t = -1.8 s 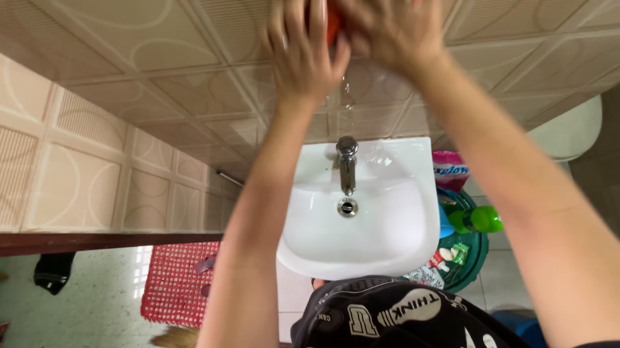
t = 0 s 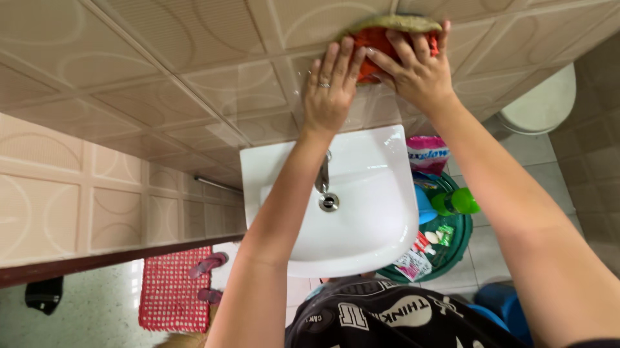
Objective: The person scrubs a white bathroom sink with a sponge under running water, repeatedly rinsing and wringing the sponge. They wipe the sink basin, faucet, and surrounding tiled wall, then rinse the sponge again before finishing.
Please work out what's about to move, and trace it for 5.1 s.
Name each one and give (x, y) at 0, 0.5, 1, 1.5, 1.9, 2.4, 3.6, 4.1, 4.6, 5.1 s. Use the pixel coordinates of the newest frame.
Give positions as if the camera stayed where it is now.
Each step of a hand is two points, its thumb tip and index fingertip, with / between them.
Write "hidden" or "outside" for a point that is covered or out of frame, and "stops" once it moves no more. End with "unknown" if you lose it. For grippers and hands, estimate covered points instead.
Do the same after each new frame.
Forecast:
orange and black sponge pad: (392, 43) (394, 56) (396, 68) (398, 79) (398, 95) (424, 73) (394, 74) (389, 99) (383, 140) (350, 206)

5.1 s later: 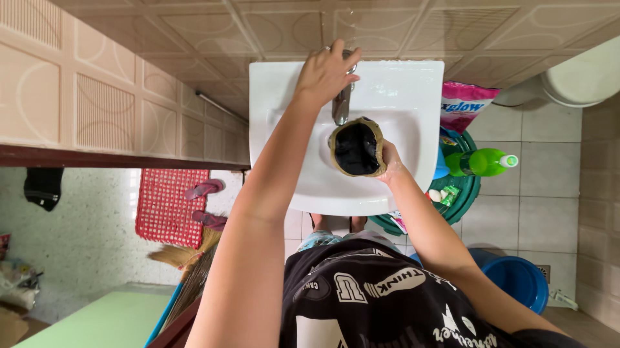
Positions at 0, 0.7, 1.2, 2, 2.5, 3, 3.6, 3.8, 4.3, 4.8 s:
orange and black sponge pad: (356, 148) (348, 152) (345, 156) (351, 152) (346, 154) (349, 141) (347, 143) (344, 148) stops
left hand: (355, 78)/(351, 52) (347, 83)/(335, 76) (333, 134)/(338, 132) (341, 135)/(338, 125) (350, 126)/(360, 129) (353, 117)/(352, 132) (343, 125)/(343, 117) (334, 126)/(340, 117) (339, 115)/(358, 116) (348, 121)/(349, 126)
right hand: (372, 135)/(359, 134) (367, 126)/(341, 125) (347, 135)/(342, 131) (357, 134)/(344, 137) (334, 163)/(328, 160) (331, 156)/(335, 157) (337, 158)/(335, 150) (360, 138)/(347, 139) (361, 150)/(341, 151) (336, 160)/(344, 162)

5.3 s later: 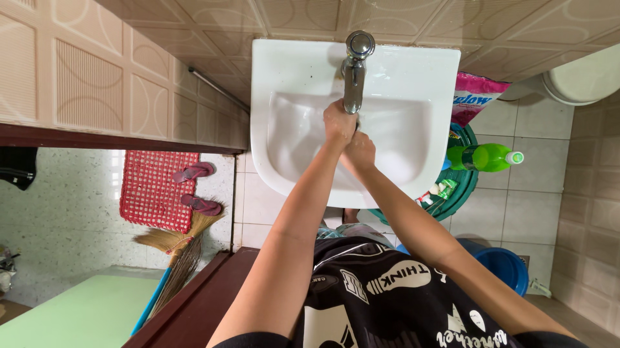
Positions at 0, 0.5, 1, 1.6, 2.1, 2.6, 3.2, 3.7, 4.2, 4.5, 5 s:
orange and black sponge pad: (355, 129) (344, 136) (352, 134) (350, 134) (339, 127) (353, 138) (349, 126) (347, 132) (355, 137) (358, 141) (354, 150)
round chrome faucet knob: (360, 44) (360, 44) (360, 44) (360, 44) (360, 44) (360, 44) (360, 44) (360, 44) (354, 49) (358, 51) (362, 24)
left hand: (353, 106)/(352, 108) (338, 106)/(342, 98) (346, 94)/(356, 101) (353, 114)/(351, 114) (341, 122)/(342, 119) (336, 134)/(339, 119) (314, 123)/(330, 113) (318, 120)/(337, 116) (330, 116)/(344, 114) (349, 125)/(350, 116) (348, 147)/(361, 137)
right hand: (337, 142)/(345, 143) (357, 121)/(346, 127) (344, 143)/(345, 131) (339, 141)/(344, 141) (350, 135)/(354, 128) (379, 116)/(366, 121) (377, 134)/(372, 123) (375, 133)/(367, 126) (348, 76)/(336, 42) (344, 56)/(361, 45) (366, 63)/(371, 69)

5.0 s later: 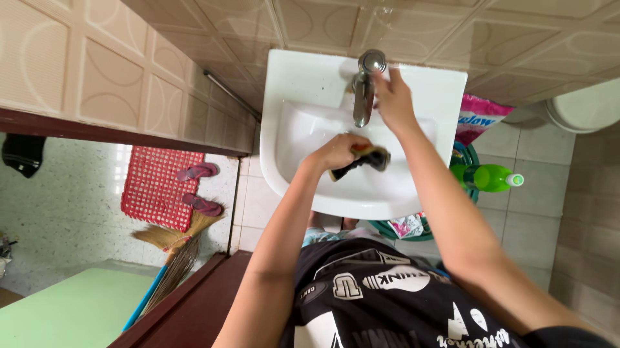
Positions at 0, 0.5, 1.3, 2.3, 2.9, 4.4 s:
orange and black sponge pad: (361, 159) (370, 122) outside outside outside outside
left hand: (356, 157)/(369, 148) (373, 97)/(389, 81) outside outside outside outside
right hand: (379, 77)/(383, 83) (372, 115)/(339, 126) outside outside outside outside

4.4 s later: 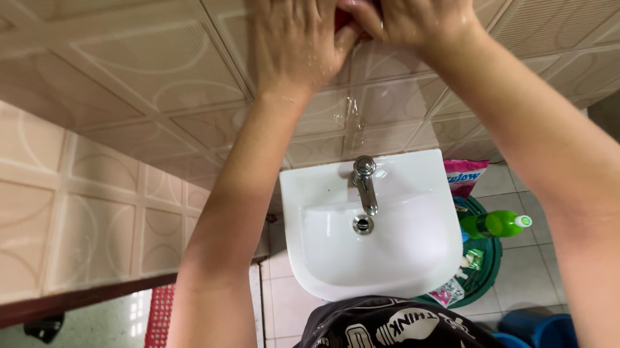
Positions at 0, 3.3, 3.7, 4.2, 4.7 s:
orange and black sponge pad: (355, 16) (479, 32) (450, 86) (430, 104) (445, 93)
left hand: (360, 42)/outside (461, 67)/(490, 5) (433, 114)/(447, 81) (420, 121)/(428, 96) (428, 114)/(431, 88)

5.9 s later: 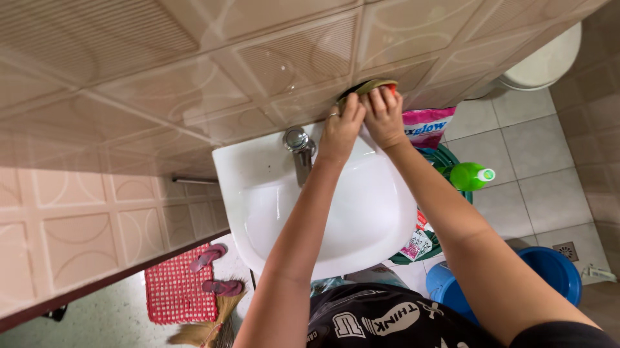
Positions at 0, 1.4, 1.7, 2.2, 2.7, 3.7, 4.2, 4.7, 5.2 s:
orange and black sponge pad: (369, 92) (263, 121) (295, 110) (304, 112) (309, 119) (344, 114) (291, 109) (282, 128) (399, 130)
left hand: (350, 115)/(357, 104) (236, 171)/(228, 141) (233, 177)/(227, 144) (281, 142)/(271, 125) (288, 131)/(279, 129) (286, 118)/(290, 114) (305, 127)/(291, 117) (259, 137)/(265, 119) (373, 154)/(369, 142)
right hand: (364, 104)/(363, 91) (272, 131)/(243, 130) (308, 117)/(280, 116) (320, 124)/(306, 114) (333, 128)/(340, 111) (387, 96)/(383, 89) (299, 109)/(298, 105) (302, 110)/(298, 111) (415, 118)/(417, 111)

